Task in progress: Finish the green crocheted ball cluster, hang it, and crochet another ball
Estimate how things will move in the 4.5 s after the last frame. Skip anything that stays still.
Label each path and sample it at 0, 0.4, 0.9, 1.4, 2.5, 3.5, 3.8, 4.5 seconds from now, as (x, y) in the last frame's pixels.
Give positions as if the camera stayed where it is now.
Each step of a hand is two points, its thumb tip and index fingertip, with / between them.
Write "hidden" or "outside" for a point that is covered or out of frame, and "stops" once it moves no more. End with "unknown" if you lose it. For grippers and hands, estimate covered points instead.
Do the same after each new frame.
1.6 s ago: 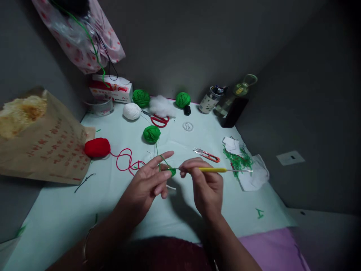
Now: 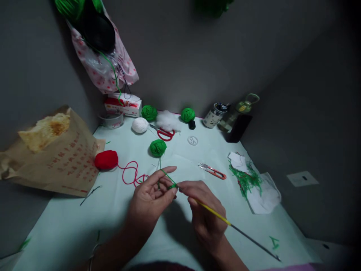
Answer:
yellow-handled crochet hook: (215, 214) (214, 189) (215, 188) (209, 178) (221, 180) (213, 176) (212, 177) (214, 180)
left hand: (180, 187)/(175, 169) (176, 183)/(176, 167) (176, 182)/(177, 168) (176, 186)/(181, 172) (177, 179)/(179, 172) stops
right hand: (189, 198)/(180, 193) (194, 186)/(185, 187) (194, 184)/(186, 185) (202, 177)/(194, 182) (205, 176)/(197, 174) (198, 176)/(191, 175) (198, 177)/(190, 177) (199, 179)/(190, 179)

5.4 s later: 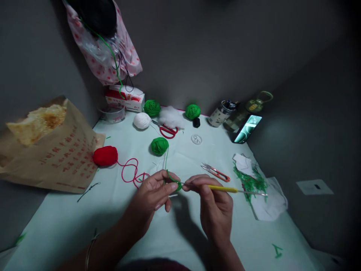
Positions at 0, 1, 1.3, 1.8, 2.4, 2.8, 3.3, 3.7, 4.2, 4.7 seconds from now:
yellow-handled crochet hook: (222, 189) (222, 197) (209, 229) (216, 199) (213, 194) (227, 196) (224, 194) (232, 206) (235, 204) (239, 204)
small green crocheted piece: (178, 187) (188, 196) (179, 192) (185, 193) (185, 191) (182, 193) (187, 196) (180, 194) (185, 194) (182, 190)
left hand: (179, 182)/(178, 183) (192, 193)/(180, 163) (191, 191)/(185, 171) (187, 190)/(177, 163) (189, 192)/(178, 164) (186, 194)/(183, 169) (188, 195)/(186, 174) (184, 194)/(182, 172) (188, 193)/(186, 171) (186, 189)/(187, 175)
right hand: (203, 185)/(193, 185) (199, 194)/(190, 194) (191, 203)/(186, 193) (194, 191)/(188, 188) (195, 189)/(191, 184) (208, 191)/(202, 190) (207, 190)/(199, 189) (205, 198)/(195, 197) (208, 196)/(199, 197) (210, 194)/(203, 194)

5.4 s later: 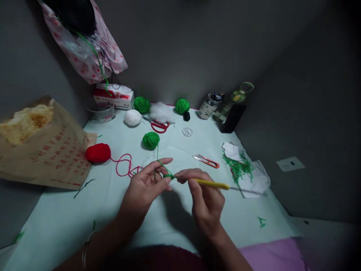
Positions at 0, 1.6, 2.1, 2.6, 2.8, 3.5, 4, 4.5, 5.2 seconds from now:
yellow-handled crochet hook: (212, 184) (209, 166) (209, 168) (235, 181) (281, 220) (210, 180) (211, 170) (213, 170) (220, 181)
small green crocheted piece: (169, 177) (189, 177) (190, 180) (216, 203) (207, 196) (185, 180) (180, 180) (178, 179) (173, 176)
right hand: (191, 180)/(181, 178) (200, 167)/(192, 170) (199, 169)/(192, 173) (225, 187)/(216, 192) (266, 258)/(251, 267) (191, 176)/(186, 173) (199, 169)/(192, 172) (201, 169)/(193, 173) (197, 176)/(188, 176)

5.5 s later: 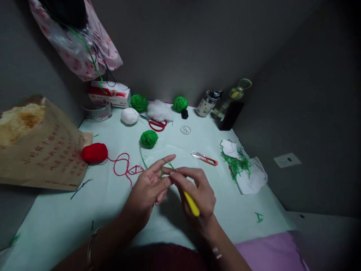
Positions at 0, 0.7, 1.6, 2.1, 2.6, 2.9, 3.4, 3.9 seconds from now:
yellow-handled crochet hook: (191, 203) (209, 168) (201, 190) (205, 168) (202, 197) (215, 181) (213, 181) (210, 171)
small green crocheted piece: (171, 178) (171, 176) (174, 177) (173, 175) (167, 174) (168, 172) (167, 170) (172, 176)
left hand: (177, 175)/(175, 157) (173, 175)/(173, 160) (176, 174)/(172, 156) (175, 174)/(175, 159) (171, 174)/(167, 155) (170, 172)/(172, 158) (170, 171)/(173, 160) (173, 174)/(173, 161)
right hand: (178, 183)/(172, 174) (194, 169)/(186, 172) (178, 179)/(172, 170) (188, 167)/(181, 166) (180, 183)/(170, 177) (192, 175)/(183, 173) (190, 174)/(181, 170) (193, 169)/(186, 169)

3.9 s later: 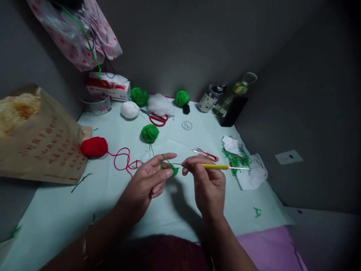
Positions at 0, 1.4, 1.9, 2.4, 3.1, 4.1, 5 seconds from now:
yellow-handled crochet hook: (214, 166) (222, 173) (215, 185) (215, 163) (207, 173) (213, 170) (217, 169)
small green crocheted piece: (174, 171) (174, 171) (180, 175) (175, 172) (174, 169) (169, 169) (170, 165)
left hand: (176, 169)/(176, 156) (175, 169)/(176, 167) (182, 173)/(181, 163) (178, 170)/(172, 150) (177, 169)/(173, 150) (174, 169)/(171, 153) (172, 165)/(175, 153)
right hand: (197, 165)/(189, 164) (201, 168)/(193, 169) (191, 174)/(184, 172) (201, 165)/(191, 167) (187, 168)/(179, 167) (190, 169)/(181, 167) (194, 165)/(187, 163)

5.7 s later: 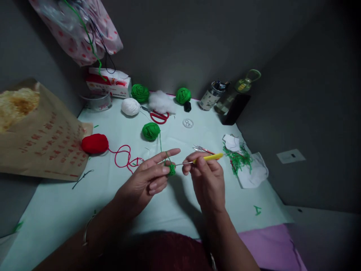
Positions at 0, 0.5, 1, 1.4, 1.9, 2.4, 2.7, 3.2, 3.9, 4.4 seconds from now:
yellow-handled crochet hook: (210, 158) (208, 159) (199, 197) (205, 167) (214, 162) (211, 159) (215, 185) (190, 204) (201, 187) (207, 157)
left hand: (174, 168)/(179, 152) (178, 168)/(177, 152) (173, 169)/(170, 150) (175, 168)/(175, 149) (173, 164)/(174, 149) (174, 168)/(174, 153) (172, 167)/(170, 152) (176, 169)/(172, 150) (173, 164)/(176, 154) (173, 166)/(173, 152)
right hand: (198, 157)/(189, 161) (194, 159)/(187, 160) (179, 179)/(171, 173) (189, 164)/(181, 164) (194, 162)/(186, 162) (196, 160)/(187, 163) (190, 176)/(181, 171) (178, 177)/(169, 171) (183, 172)/(175, 167) (194, 158)/(186, 159)

